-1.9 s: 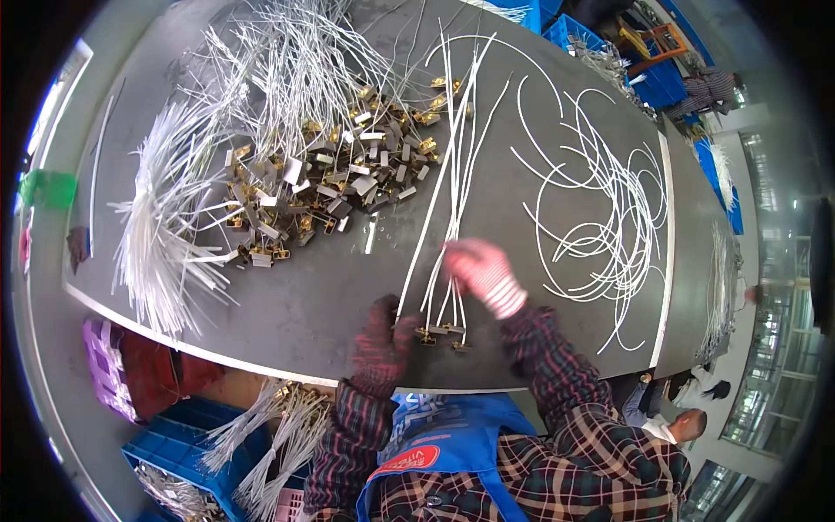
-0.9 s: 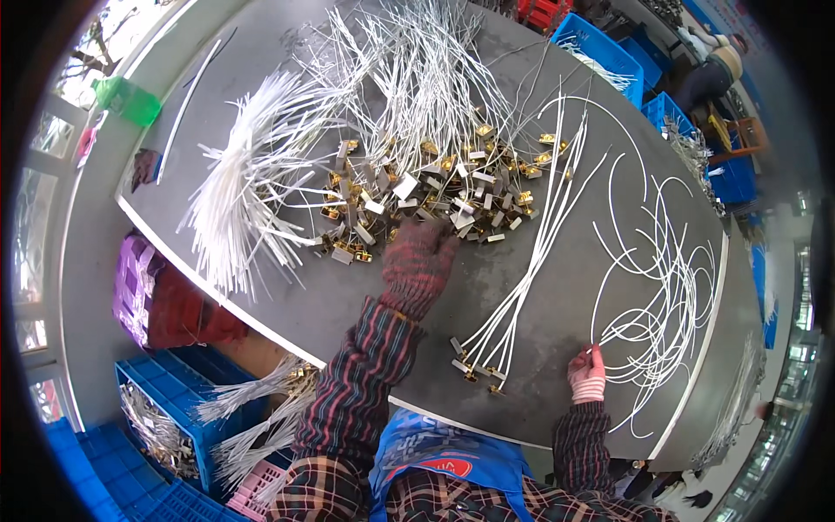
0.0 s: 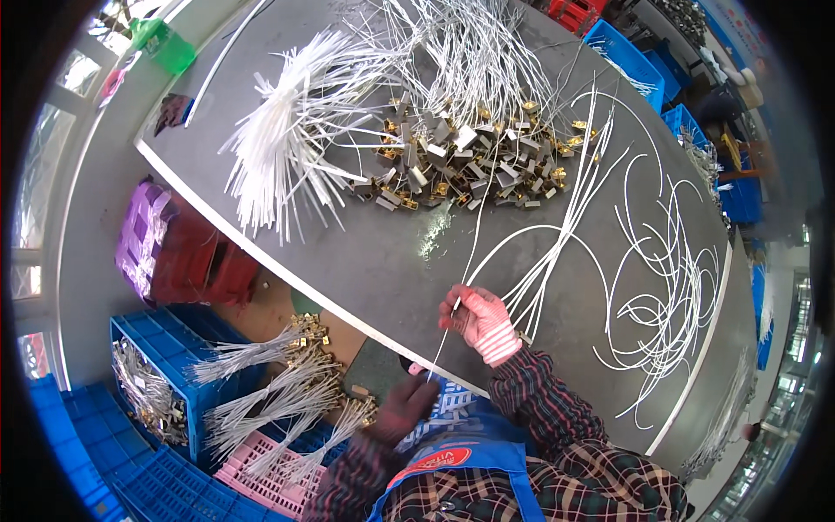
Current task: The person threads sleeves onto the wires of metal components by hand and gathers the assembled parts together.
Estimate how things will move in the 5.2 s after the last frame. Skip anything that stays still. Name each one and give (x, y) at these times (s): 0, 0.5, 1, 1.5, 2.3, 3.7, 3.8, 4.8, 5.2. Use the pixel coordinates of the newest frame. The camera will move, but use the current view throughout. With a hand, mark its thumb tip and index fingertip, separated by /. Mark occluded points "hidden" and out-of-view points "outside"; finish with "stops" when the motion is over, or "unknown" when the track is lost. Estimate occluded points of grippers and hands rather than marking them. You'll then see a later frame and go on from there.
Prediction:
metal component with wire lead: (461, 287) (444, 330) (448, 328) (456, 352) (491, 322) (473, 202) (470, 205) (490, 226) (499, 224)
white flexible sleeve: (545, 227) (569, 204) (606, 195) (605, 241) (578, 249) (559, 163) (552, 169) (555, 184) (560, 183)
loose bunch of curved white sleeves: (668, 281) (668, 281) (668, 281) (668, 281) (668, 281) (668, 281) (673, 309) (656, 231) (666, 242)
left hand: (434, 395)/(437, 393) (378, 415)/(381, 423) (369, 424)/(372, 425) (387, 418)/(393, 422) (469, 373)/(467, 381) (459, 279)/(462, 293) (451, 280)/(453, 292) (483, 300)/(469, 283) (488, 309)/(473, 286)
right hand: (467, 290)/(455, 290) (494, 255)/(481, 254) (542, 221)/(531, 218) (513, 313)/(501, 314) (506, 318)/(504, 326) (627, 384)/(642, 386) (628, 394)/(643, 402) (635, 267)/(628, 269) (663, 296)/(656, 299)

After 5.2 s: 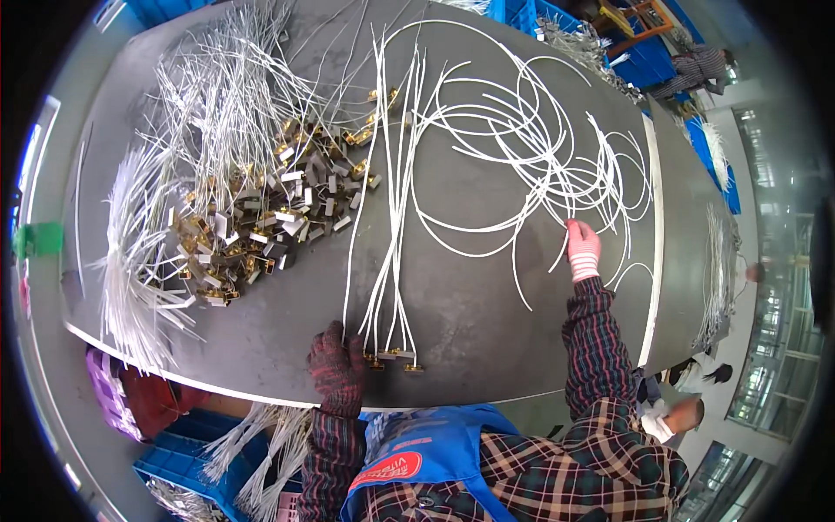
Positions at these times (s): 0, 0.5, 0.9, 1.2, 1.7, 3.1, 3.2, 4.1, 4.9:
metal component with wire lead: hidden hidden hidden hidden (250, 236) (347, 355) (347, 349) (377, 386) (363, 282)
white flexible sleeve: (569, 196) (633, 188) (500, 177) (392, 232) (382, 162) (369, 160) (376, 156) (389, 248) (379, 198)
left hand: (357, 340)/(334, 325) (357, 338)/(340, 321) (360, 339)/(344, 326) (297, 244)/(271, 228) (277, 241)/(260, 231) (346, 473)/(351, 470) (344, 472)/(349, 469) (363, 474)/(370, 472) (350, 393)/(356, 391)
right hand: (574, 219)/(568, 223) (724, 208)/(717, 207) (434, 298)/(428, 307) (377, 388)/(379, 394) (354, 296)/(353, 298) (317, 255)/(316, 253) (321, 248)/(318, 245) (356, 375)/(357, 371) (346, 330)/(357, 336)

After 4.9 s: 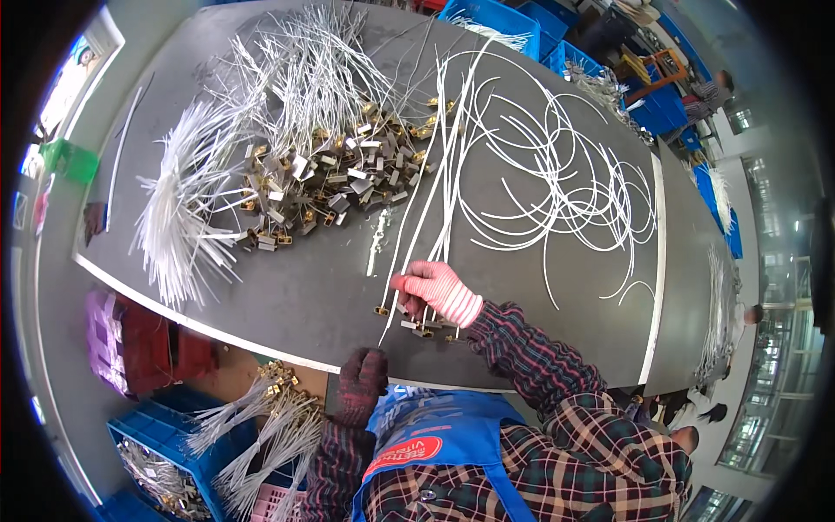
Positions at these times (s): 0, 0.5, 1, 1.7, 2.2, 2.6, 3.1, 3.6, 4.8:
metal component with wire lead: (412, 248) (438, 211) (419, 209) hidden hidden hidden hidden hidden hidden
white flexible sleeve: (440, 176) (448, 160) (430, 161) hidden hidden hidden hidden hidden hidden
metal component with wire lead: hidden hidden (345, 167) (345, 229) (348, 260) (364, 343) (377, 321) (382, 333) (379, 368)
white flexible sleeve: hidden hidden (553, 186) (437, 178) (375, 164) (386, 178) (436, 141) (429, 144) (422, 183)
left hand: (380, 355)/(383, 359) (409, 293)/(398, 289) (373, 171)/(350, 159) (364, 291)/(358, 285) (372, 379)/(369, 377) (364, 450)/(365, 448) (350, 438)/(355, 439) (352, 446)/(357, 447) (355, 443)/(366, 442)
right hand: (395, 282)/(401, 293) (517, 190)/(529, 179) (526, 231)/(522, 234) (416, 259)/(409, 266) (358, 309)/(348, 315) (351, 299)/(344, 304) (406, 189)/(397, 189) (400, 206)/(392, 209) (376, 319)/(373, 321)

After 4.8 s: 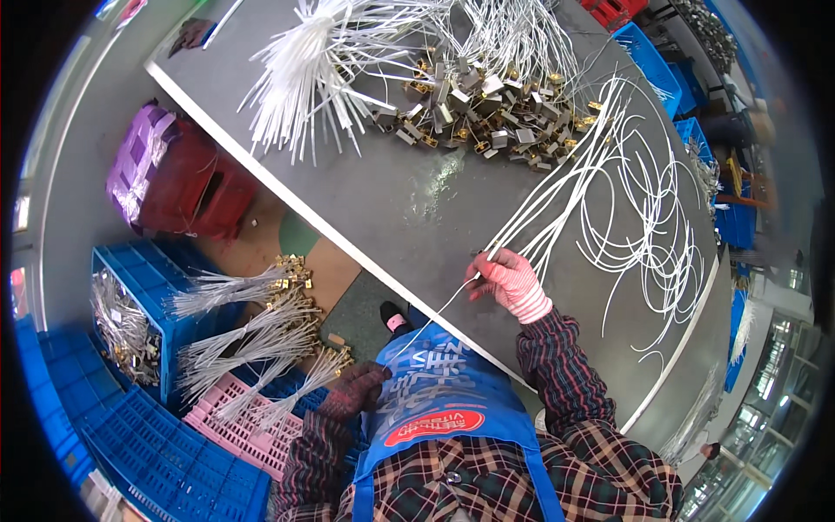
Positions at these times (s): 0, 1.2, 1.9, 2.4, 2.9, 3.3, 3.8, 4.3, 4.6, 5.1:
metal component with wire lead: (441, 311) (463, 319) (463, 315) (524, 259) (537, 226) (545, 206) (551, 193) (551, 193) hidden hidden
white flexible sleeve: (584, 170) (644, 137) (587, 193) (583, 201) (566, 185) (569, 171) (575, 167) (575, 167) hidden hidden
metal component with wire lead: hidden hidden hidden hidden hidden hidden hidden (523, 132) (501, 184) (474, 232)
white flexible sleeve: hidden hidden hidden hidden (627, 274) (627, 274) (629, 246) (622, 187) (603, 189) (570, 183)
left hand: (379, 375)/(387, 378) (408, 373)/(416, 377) (435, 345)/(438, 349) (455, 321)/(450, 328) (500, 249)/(500, 251) (506, 255)/(498, 241) (524, 177)/(513, 150) (526, 161)/(512, 145) (500, 222)/(490, 203) (475, 257)/(471, 237)
right hand: (484, 262)/(476, 263) (505, 261)/(502, 258) (491, 293)/(481, 297) (541, 247)/(531, 250) (521, 254)/(516, 260) (589, 324)/(600, 323) (600, 278)/(589, 272) (560, 224)/(543, 226) (527, 209)/(509, 212) (503, 207)/(489, 206)

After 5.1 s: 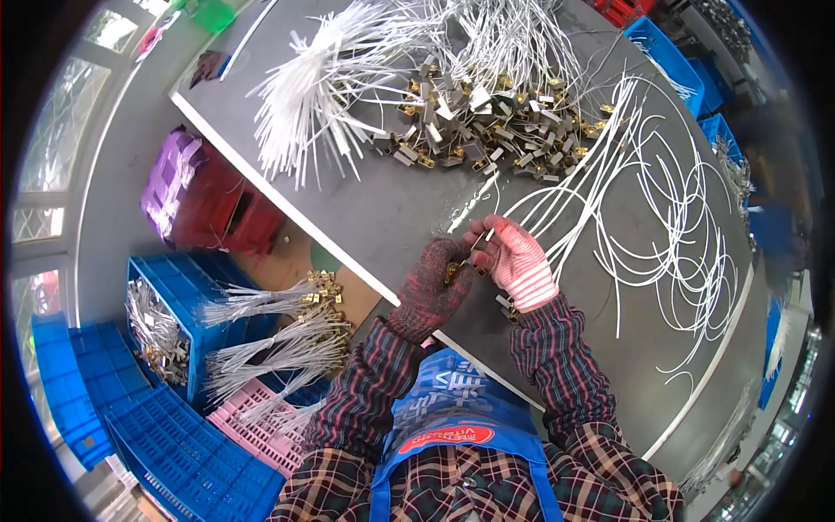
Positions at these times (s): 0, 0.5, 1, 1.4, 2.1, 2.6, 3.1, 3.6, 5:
metal component with wire lead: (470, 251) (470, 253) (449, 267) (426, 317) (443, 313) (442, 310) (435, 338) (425, 343) (446, 341)
white flexible sleeve: (574, 193) (572, 196) (567, 226) (546, 231) (599, 200) (615, 202) (567, 143) (567, 194) (588, 202)
left hand: (472, 276)/(467, 255) (464, 279)/(462, 264) (442, 294)/(428, 296) (369, 417)/(373, 426) (368, 412)/(374, 412) (368, 413)/(371, 412) (379, 405)/(386, 404) (362, 395)/(369, 397) (383, 393)/(388, 391)
right hand: (501, 223)/(488, 222) (507, 226)/(492, 224) (480, 239)/(470, 241) (465, 255)/(456, 253) (504, 219)/(495, 215) (528, 207)/(520, 202) (471, 290)/(468, 288) (472, 291)/(469, 293) (474, 315)/(478, 306)

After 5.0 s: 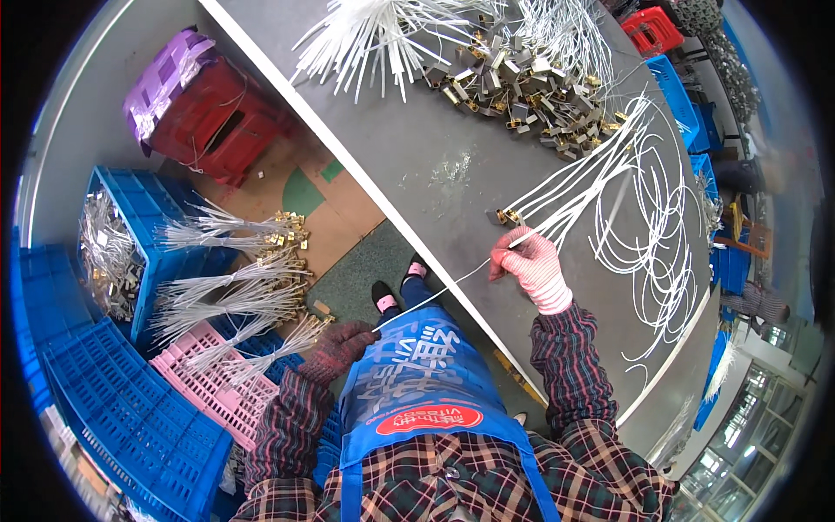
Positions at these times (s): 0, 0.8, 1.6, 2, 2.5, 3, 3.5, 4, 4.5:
metal component with wire lead: (447, 287) (445, 289) (466, 261) (476, 251) (466, 274) (471, 288) (471, 297) (475, 287) (487, 287)
white flexible sleeve: (613, 176) (623, 193) (627, 222) (649, 241) (627, 184) (629, 185) (613, 179) (624, 185) (632, 204)
left hand: (373, 339)/(375, 337) (368, 340)/(370, 336) (440, 306)/(441, 311) (452, 315)/(461, 310) (430, 312)/(432, 313) (429, 329)/(435, 336) (418, 337)/(429, 335) (419, 330)/(424, 334) (448, 317)/(452, 322)
right hand: (498, 255)/(500, 249) (530, 244)/(514, 249) (519, 248)/(513, 241) (513, 231)/(499, 222) (528, 237)/(510, 236) (536, 248)/(513, 244) (533, 258)/(516, 259) (571, 245)/(549, 237) (540, 250)/(527, 254)

